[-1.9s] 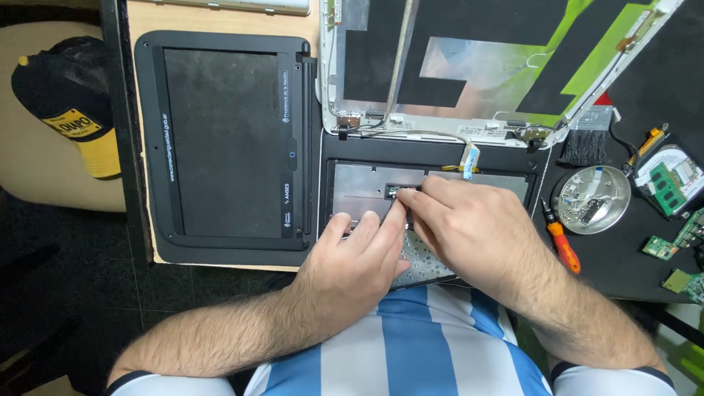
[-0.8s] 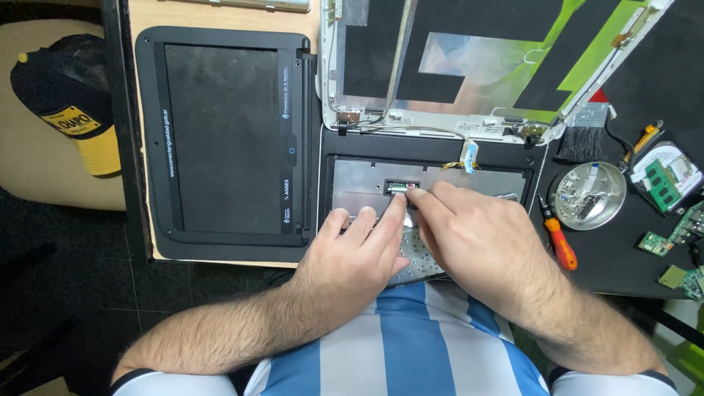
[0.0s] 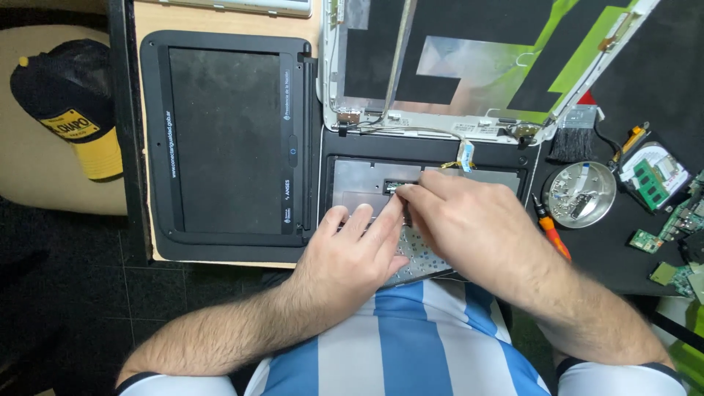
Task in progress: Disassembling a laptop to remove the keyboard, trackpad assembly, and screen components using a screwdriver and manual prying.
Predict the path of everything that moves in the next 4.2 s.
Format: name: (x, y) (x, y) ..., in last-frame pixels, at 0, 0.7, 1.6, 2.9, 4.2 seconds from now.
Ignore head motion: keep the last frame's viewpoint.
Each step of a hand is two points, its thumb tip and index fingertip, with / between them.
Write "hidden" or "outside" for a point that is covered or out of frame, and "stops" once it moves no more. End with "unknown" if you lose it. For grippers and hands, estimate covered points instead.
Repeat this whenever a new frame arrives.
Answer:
black laptop keyboard: (415, 254) (436, 242) (433, 202) (418, 198) (427, 198)
left hand: (406, 255)/(395, 214) (383, 280)/(397, 246) (382, 193)/(388, 161) (381, 194)/(385, 162) (379, 220)/(364, 182)
right hand: (410, 209)/(407, 191) (476, 271)/(493, 251) (492, 162)/(504, 145) (475, 125)/(466, 121) (466, 244)/(496, 239)

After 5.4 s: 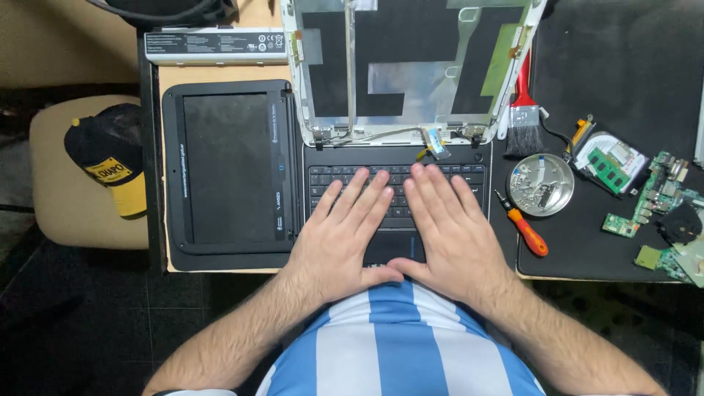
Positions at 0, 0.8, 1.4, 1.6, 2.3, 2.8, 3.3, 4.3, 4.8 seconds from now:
netbook laptop with white lid: (396, 152) (396, 152) (393, 153) (395, 152) (402, 149) (397, 149) (393, 151) (386, 198) (398, 239)
black laptop keyboard: (397, 198) (395, 199) (395, 199) (395, 199) (395, 199) (395, 199) (395, 199) (388, 246) (398, 276)
left hand: (406, 279)/(390, 189) (348, 272)/(344, 270) (343, 275)/(330, 260) (328, 276)/(323, 273) (311, 259)/(303, 265) (317, 263)/(299, 271) (318, 243)/(315, 241) (270, 127)/(291, 114) (300, 181)/(316, 180)
right hand: (388, 264)/(407, 181) (467, 271)/(466, 257) (456, 278)/(467, 261) (463, 278)/(474, 276) (466, 270)/(486, 252) (470, 273)/(488, 268) (465, 277)/(485, 254) (483, 363)/(506, 303) outside/(517, 338)

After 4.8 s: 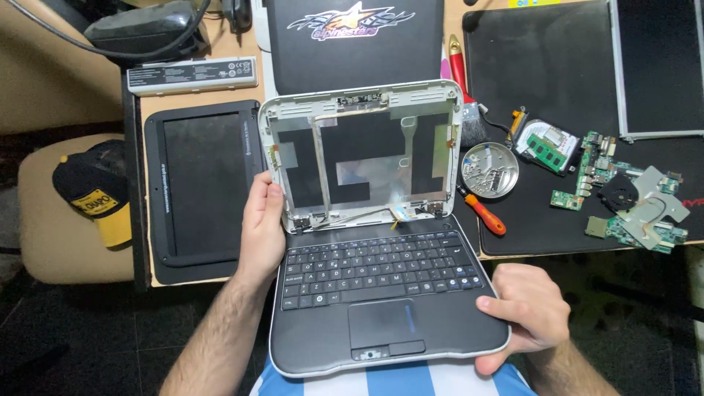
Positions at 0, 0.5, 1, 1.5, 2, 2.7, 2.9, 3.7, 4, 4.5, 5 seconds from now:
netbook laptop with white lid: (371, 231) (355, 211) (349, 181) (358, 170) stops
black laptop keyboard: (377, 270) (357, 254) (349, 220) (333, 213) (333, 213) (333, 213) (333, 213) (333, 213) hidden hidden hidden
LCD panel with white back: (660, 66) (660, 66) (660, 66) (671, 76) (666, 74) (587, 171) (470, 230) (369, 246) (363, 234) (366, 216) (363, 213)
left hand: (275, 184)/(291, 183) (252, 166)/(268, 161) (243, 155)/(253, 144) (353, 240)/(335, 232) (418, 261)/(425, 254) (397, 234)/(409, 199) (387, 262)/(393, 212) (298, 235)/(298, 236) (283, 224)/(288, 221) (288, 208)/(294, 200) (279, 200)/(250, 154)
right hand: (477, 368)/(479, 301) (454, 247)/(459, 225) (479, 237)/(483, 218) (626, 127)/(689, 112) (621, 117)/(701, 83) (559, 273)/(646, 223) (483, 293)/(532, 258) (447, 249)/(452, 256) (435, 238)/(438, 245) (440, 236)/(434, 227) (430, 271)/(427, 241)

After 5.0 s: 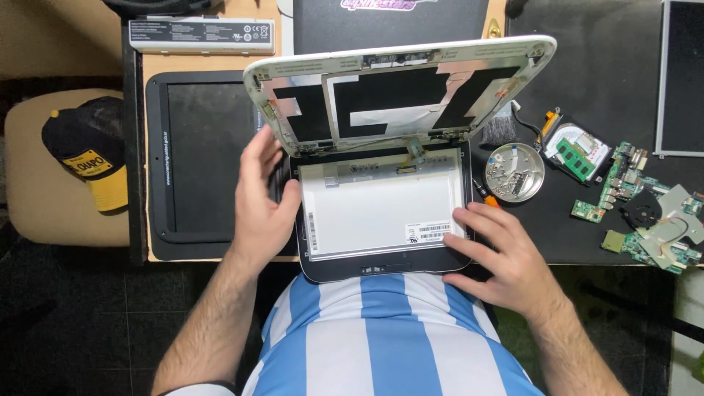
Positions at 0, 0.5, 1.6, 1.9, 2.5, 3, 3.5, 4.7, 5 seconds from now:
netbook laptop with white lid: (380, 151) (384, 147) (387, 207) (389, 201) (386, 208) (374, 201) stops
LCD panel with white back: (382, 205) (385, 204) (390, 263) (393, 254) (389, 266) (395, 271) (396, 282) (382, 273) (384, 271)
left hand: (292, 182)/(265, 129) (301, 162)/(297, 124) (300, 203)/(277, 140) (307, 218)/(287, 148) (315, 212)/(283, 154) (398, 327)/(390, 232) (395, 353)/(396, 236) (379, 350)/(385, 251) (377, 351)/(385, 255)
right hand: (441, 269)/(443, 239) (446, 261)/(447, 243) (544, 375)/(477, 300) (544, 260)/(481, 261) (457, 235)/(459, 209) (422, 218)/(421, 217) (418, 234)/(417, 232) (406, 238)/(395, 235) (405, 238)/(390, 234)

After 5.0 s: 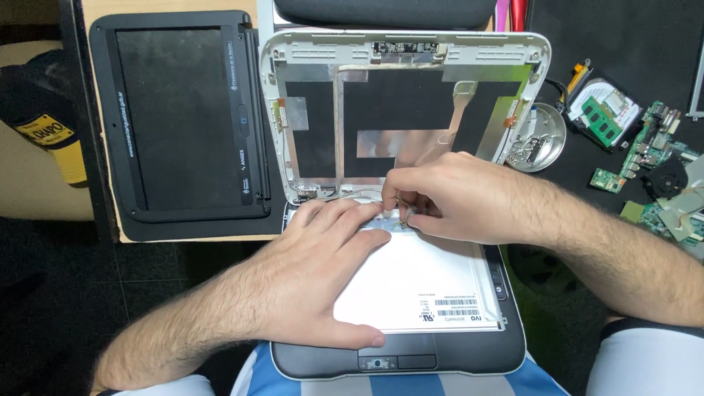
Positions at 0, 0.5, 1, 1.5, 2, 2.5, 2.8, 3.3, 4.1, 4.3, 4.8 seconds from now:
left hand: (382, 342)/(389, 238) (380, 342)/(389, 240) (380, 343)/(388, 239) (380, 342)/(389, 239) (381, 342)/(391, 238) (384, 339)/(389, 237) (383, 338)/(388, 236) (382, 338)/(388, 235) (365, 352)/(386, 247) (304, 266)/(335, 253) (294, 255)/(304, 245)
right hand: (411, 217)/(394, 213) (410, 218)/(395, 212) (402, 217)/(394, 214) (406, 222)/(393, 214) (411, 218)/(380, 211) (418, 214)/(384, 214) (413, 217)/(383, 213) (413, 218)/(383, 216) (491, 312)/(462, 270) (497, 299)/(470, 279) (489, 279)/(474, 263)

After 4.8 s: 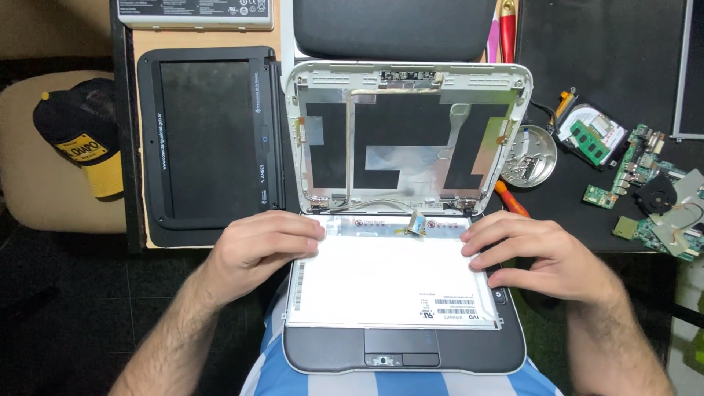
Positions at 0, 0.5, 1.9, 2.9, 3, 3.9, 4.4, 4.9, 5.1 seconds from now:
netbook laptop with white lid: (394, 210) (394, 210) (394, 210) (381, 222) (383, 221) (382, 220) (395, 219) (407, 218) (406, 219)
LCD panel with white back: (393, 271) (393, 269) (395, 230) (416, 146) (416, 147) (409, 144) (402, 144) (396, 143) (394, 143)
left hand: (307, 258)/(316, 249) (298, 250)/(303, 234) (302, 198)/(299, 195) (295, 191)/(291, 147) (300, 197)/(298, 149) (305, 190)/(292, 140) (304, 191)/(311, 151) (301, 193)/(305, 144) (299, 194)/(301, 145)
right hand: (487, 284)/(472, 268) (492, 288)/(478, 261) (432, 244)/(420, 208) (484, 190)/(509, 192) (483, 189)/(514, 195) (476, 181)/(505, 145) (486, 185)/(505, 139) (499, 189)/(514, 141) (498, 190)/(512, 141)

